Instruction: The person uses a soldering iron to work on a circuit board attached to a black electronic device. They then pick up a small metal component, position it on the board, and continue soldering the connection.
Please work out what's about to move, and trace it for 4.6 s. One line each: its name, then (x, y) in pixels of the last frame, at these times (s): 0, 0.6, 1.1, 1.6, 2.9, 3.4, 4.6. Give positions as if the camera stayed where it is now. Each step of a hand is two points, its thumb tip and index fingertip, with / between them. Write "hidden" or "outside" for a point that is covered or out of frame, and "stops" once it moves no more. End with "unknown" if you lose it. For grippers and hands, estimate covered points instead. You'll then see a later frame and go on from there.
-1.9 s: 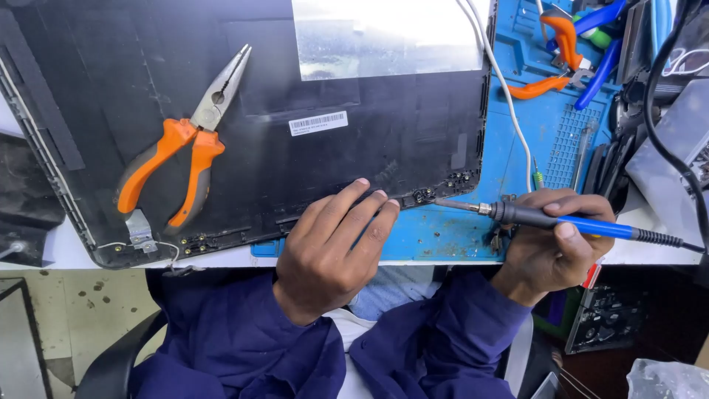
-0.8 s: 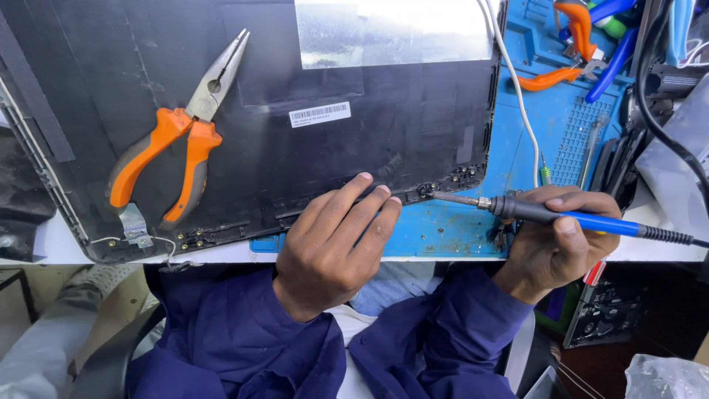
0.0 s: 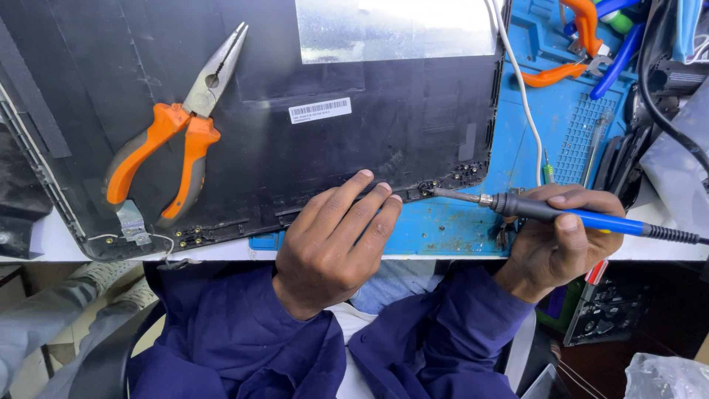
blue and black soldering iron: (548, 212) (549, 211) (575, 226) (539, 233) (533, 235) (532, 238) (530, 241)
right hand: (564, 214)/(561, 206) (563, 211)/(560, 205) (621, 230)/(601, 223) (577, 237)/(555, 237) (573, 242)/(560, 233) (572, 246)/(575, 235) (569, 250)/(580, 235)

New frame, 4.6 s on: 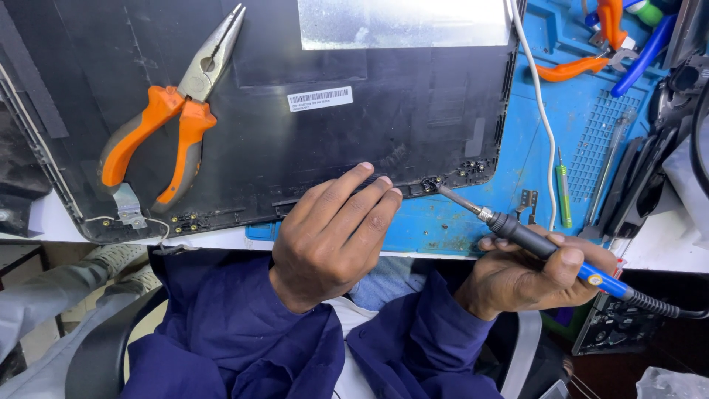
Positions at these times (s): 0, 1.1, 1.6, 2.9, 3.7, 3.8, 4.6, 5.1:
right hand: (578, 255)/(591, 240) (574, 255)/(595, 248) (574, 258)/(580, 246) (571, 257)/(586, 254) (572, 255)/(587, 250) (571, 255)/(580, 250) (571, 257)/(592, 253) (575, 257)/(581, 250)

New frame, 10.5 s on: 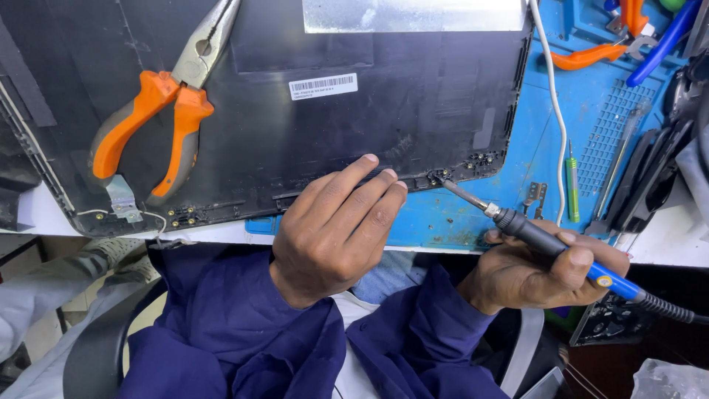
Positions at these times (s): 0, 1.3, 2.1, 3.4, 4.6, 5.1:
blue and black soldering iron: (544, 241) (553, 224) (555, 224) (570, 186) (595, 230) (566, 210)
right hand: (584, 254)/(583, 251) (584, 237)/(576, 225) (592, 236)/(580, 225) (604, 178)/(591, 179) (629, 240)/(641, 223) (584, 212)/(584, 203)

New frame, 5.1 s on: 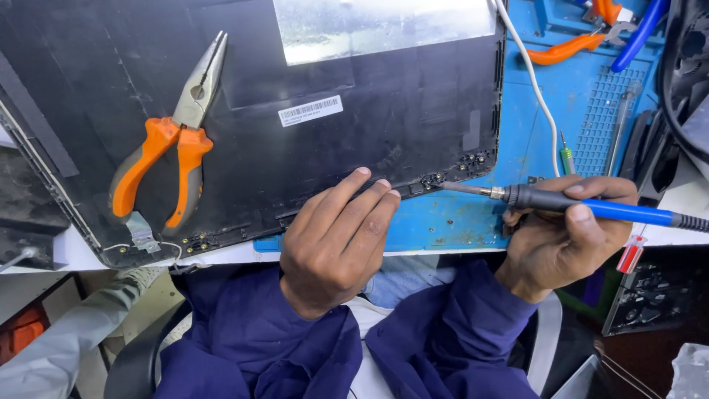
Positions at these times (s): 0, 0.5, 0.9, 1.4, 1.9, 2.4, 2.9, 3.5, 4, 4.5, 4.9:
blue and black soldering iron: (557, 202) (556, 199) (555, 200) (556, 202) (556, 203) (596, 215) (561, 187) (558, 191) stops
left hand: (382, 190)/(395, 194) (384, 192)/(396, 195) (379, 193)/(396, 194) (381, 192)/(394, 195) (385, 191)/(396, 195) (394, 193)/(398, 197) stops
right hand: (574, 203)/(575, 193) (571, 198)/(574, 189) (571, 199)/(572, 190) (575, 204)/(577, 194) (574, 202)/(572, 192) (632, 224)/(613, 203) (594, 178)/(570, 181) (594, 185)/(573, 186) stops

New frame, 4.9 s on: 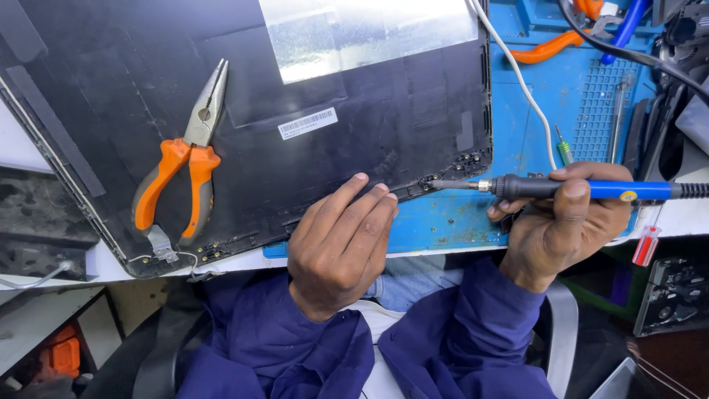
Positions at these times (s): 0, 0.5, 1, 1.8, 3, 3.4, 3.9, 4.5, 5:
blue and black soldering iron: (548, 188) (563, 186) (550, 196) (544, 194) (541, 189) (540, 188) (541, 188) (556, 190) (686, 296)
left hand: (390, 194)/(392, 199) (394, 198)/(393, 200) (398, 203)/(401, 202) (398, 202)/(398, 201) (397, 204)/(397, 201) (398, 203)/(398, 201) (398, 203)/(398, 200) (395, 207)/(398, 206) (398, 258)/(399, 266)
right hand: (580, 181)/(565, 181) (590, 185)/(575, 179) (562, 197)/(555, 182) (554, 198)/(546, 180) (554, 188)/(544, 175) (554, 187)/(547, 176) (555, 188)/(546, 176) (566, 190)/(554, 174) outside/(673, 274)

